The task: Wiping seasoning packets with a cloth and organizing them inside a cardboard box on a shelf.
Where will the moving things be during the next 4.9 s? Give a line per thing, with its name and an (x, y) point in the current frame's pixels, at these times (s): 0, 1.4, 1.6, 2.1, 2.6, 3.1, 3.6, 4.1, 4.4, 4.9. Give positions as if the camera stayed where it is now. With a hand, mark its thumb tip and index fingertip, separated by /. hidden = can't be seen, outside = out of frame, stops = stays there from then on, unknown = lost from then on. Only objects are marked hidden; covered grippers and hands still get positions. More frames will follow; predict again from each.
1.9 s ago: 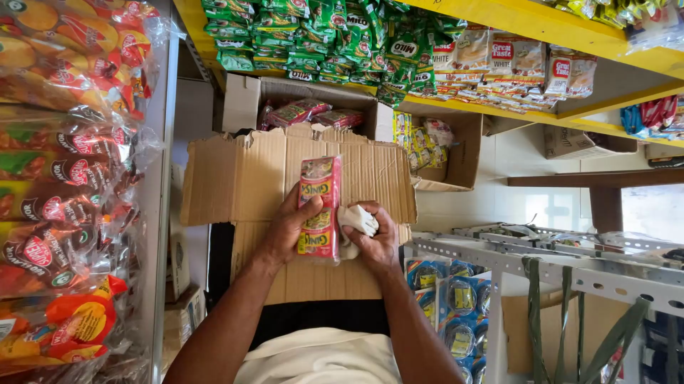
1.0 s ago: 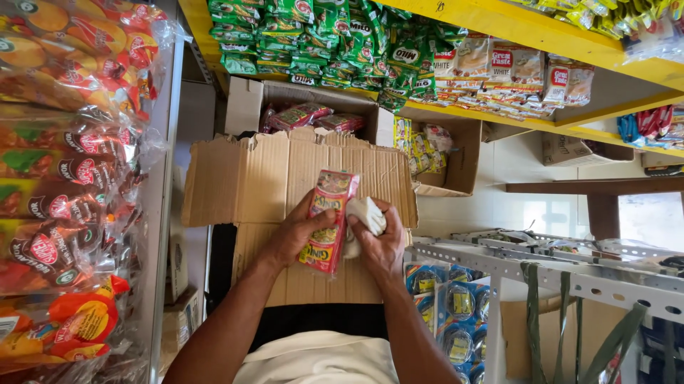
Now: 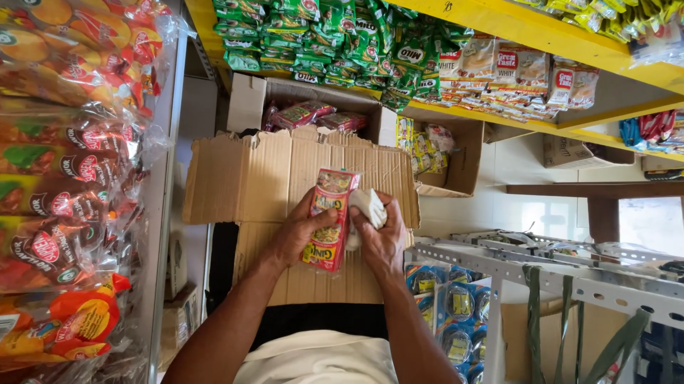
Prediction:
red and yellow Ginisa seasoning pack: (330, 221) (328, 219) (327, 219) (320, 208) (326, 214) (329, 216) (323, 211) (317, 208) (327, 226) (320, 227)
white cloth: (367, 212) (366, 199) (370, 195) (361, 230) (365, 208) (368, 211) (354, 231) (343, 255) (366, 207) (353, 211)
left hand: (336, 216)/(335, 189) (333, 214)/(333, 187) (336, 215)/(333, 186) (322, 202)/(321, 181) (328, 209)/(328, 184) (333, 212)/(333, 187) (329, 204)/(327, 181) (317, 195)/(316, 171) (329, 213)/(335, 189) (320, 199)/(342, 186)
right hand: (345, 210)/(362, 195) (347, 198)/(366, 183) (355, 190)/(371, 177) (363, 217)/(368, 208) (343, 204)/(368, 192) (369, 191)/(372, 191) (332, 228)/(346, 217) (326, 263)/(339, 242) (346, 205)/(368, 192) (330, 211)/(349, 194)

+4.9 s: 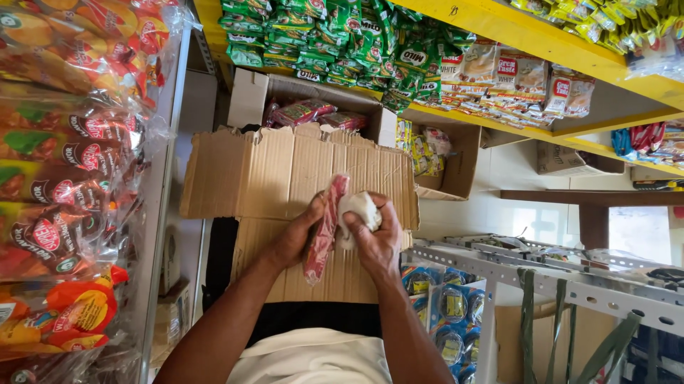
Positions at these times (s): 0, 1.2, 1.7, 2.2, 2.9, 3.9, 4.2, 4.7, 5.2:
red and yellow Ginisa seasoning pack: (325, 228) (323, 210) (319, 214) (318, 219) (315, 221) (334, 230) (341, 234) (345, 233) (337, 228)
white cloth: (358, 213) (348, 226) (367, 221) (366, 224) (367, 220) (356, 229) (374, 213) (370, 215) (368, 210)
left hand: (326, 201)/(348, 189) (314, 188)/(340, 184) (309, 203)/(332, 194) (301, 203)/(337, 198) (294, 194)/(328, 194) (322, 206)/(345, 212) (334, 213)/(349, 221) (342, 211)/(352, 215) (322, 200)/(349, 207)
right hand: (336, 213)/(355, 197) (344, 218)/(351, 204) (381, 216)/(381, 202) (383, 217)/(378, 208) (376, 208)/(376, 201) (357, 237)/(359, 215) (372, 223)/(382, 201) (361, 218)/(372, 204) (356, 220)/(373, 200)

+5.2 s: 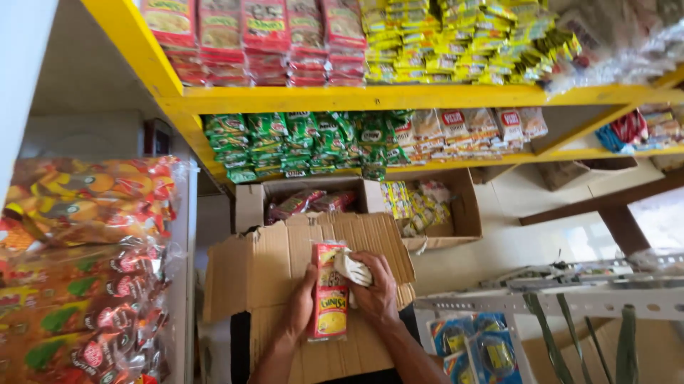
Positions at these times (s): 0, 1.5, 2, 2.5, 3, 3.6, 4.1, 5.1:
red and yellow Ginisa seasoning pack: (330, 290) (330, 288) (330, 288) (316, 275) (312, 275) (309, 273) (317, 277) (315, 275)
white cloth: (353, 268) (356, 270) (358, 271) (332, 300) (329, 301) (325, 307) (338, 284) (333, 279)
left hand: (310, 268)/(339, 269) (319, 275)/(341, 278) (322, 277)/(343, 276) (297, 268)/(321, 259) (292, 269)/(318, 257) (291, 265)/(316, 253) (304, 270)/(326, 266) (303, 268)/(312, 257)
right hand: (345, 279)/(354, 257) (347, 275)/(360, 257) (349, 276)/(362, 258) (329, 312)/(327, 290) (325, 310)/(325, 291) (326, 318)/(321, 297) (334, 297)/(335, 273) (322, 295)/(335, 281)

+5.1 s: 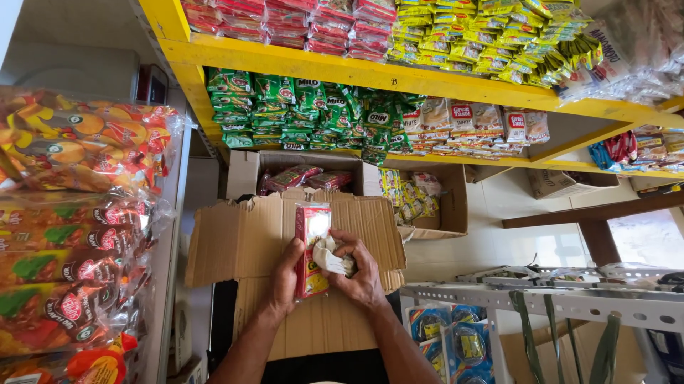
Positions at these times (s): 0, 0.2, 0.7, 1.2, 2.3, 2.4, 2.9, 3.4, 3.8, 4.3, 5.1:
red and yellow Ginisa seasoning pack: (312, 251) (312, 251) (314, 252) (301, 249) (312, 254) (307, 253) (290, 245) (293, 247) (295, 247) (312, 254) (314, 254)
white cloth: (332, 257) (335, 254) (333, 252) (346, 247) (357, 232) (349, 239) (298, 265) (315, 250) (320, 255) (329, 239) (325, 253)
left hand: (301, 243)/(310, 232) (303, 239)/(313, 228) (302, 241)/(316, 231) (281, 245)/(302, 226) (314, 256)/(315, 242) (305, 253)/(310, 240) (285, 249)/(298, 242) (295, 248)/(297, 236) (305, 250)/(305, 234) (290, 239)/(319, 236) (296, 243)/(321, 236)
right hand: (320, 272)/(334, 259) (327, 265)/(338, 253) (321, 259)/(335, 247) (365, 238)/(358, 231) (356, 240)/(375, 232) (348, 242)/(366, 240) (281, 293)/(300, 258) (323, 246)/(322, 244) (331, 243)/(324, 246) (312, 250)/(335, 243) (316, 263)/(331, 255)

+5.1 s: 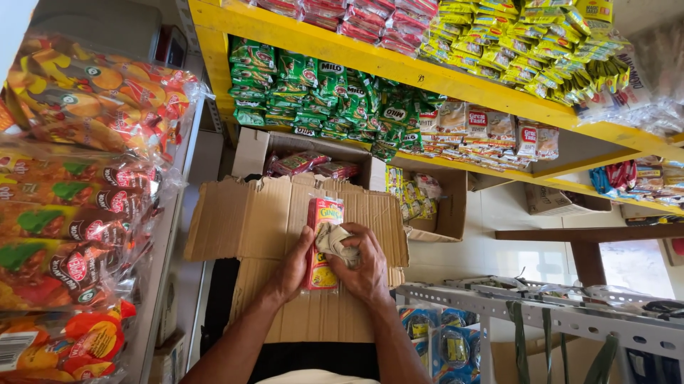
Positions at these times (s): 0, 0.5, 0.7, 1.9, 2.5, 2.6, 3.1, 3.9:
red and yellow Ginisa seasoning pack: (324, 243) (323, 242) (322, 239) (324, 244) (317, 237) (312, 233) (320, 242) (328, 258)
white cloth: (337, 243) (339, 236) (330, 241) (328, 254) (324, 261) (320, 277) (366, 248) (367, 237)
left hand: (308, 230)/(332, 226) (311, 223)/(338, 225) (308, 227)/(332, 226) (309, 233)/(325, 228) (300, 225)/(322, 222) (290, 223)/(316, 220) (301, 229)/(330, 228) (333, 249)/(331, 234)
right hand: (327, 253)/(343, 247) (331, 243)/(346, 229) (325, 248)/(334, 238) (322, 258)/(331, 249) (320, 270)/(327, 255) (320, 288)/(324, 270) (357, 259)/(372, 241) (371, 233)/(373, 228)

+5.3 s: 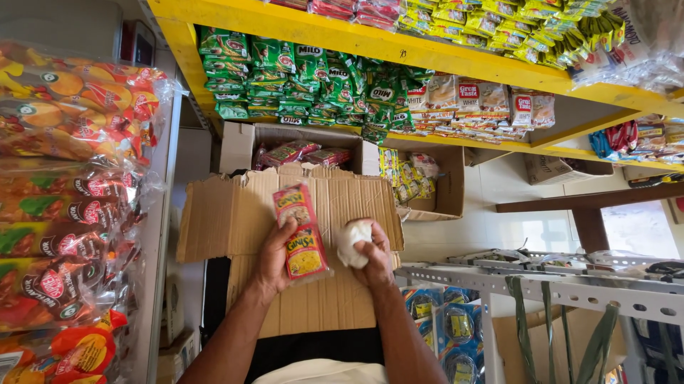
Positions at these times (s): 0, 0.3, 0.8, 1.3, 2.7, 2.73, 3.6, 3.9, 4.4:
red and yellow Ginisa seasoning pack: (300, 233) (323, 250) (298, 232) (292, 230) (307, 241) (307, 241) (314, 246) (300, 238) (310, 249)
white cloth: (354, 242) (364, 223) (339, 249) (338, 254) (339, 252) (339, 253) (344, 237) (333, 253) (343, 226)
left hand: (293, 222)/(298, 215) (327, 243)/(325, 225) (293, 224)/(296, 216) (283, 222)/(286, 212) (304, 226)/(296, 201) (305, 227)/(299, 202) (319, 240)/(314, 205) (294, 219)/(306, 201) (307, 234)/(321, 225)
right hand: (354, 244)/(355, 226) (361, 220)/(369, 213) (329, 261)/(335, 241) (331, 266)/(334, 246) (337, 260)/(339, 243) (337, 261)/(339, 243) (330, 242)/(345, 221) (329, 264)/(335, 240) (332, 236)/(346, 218)

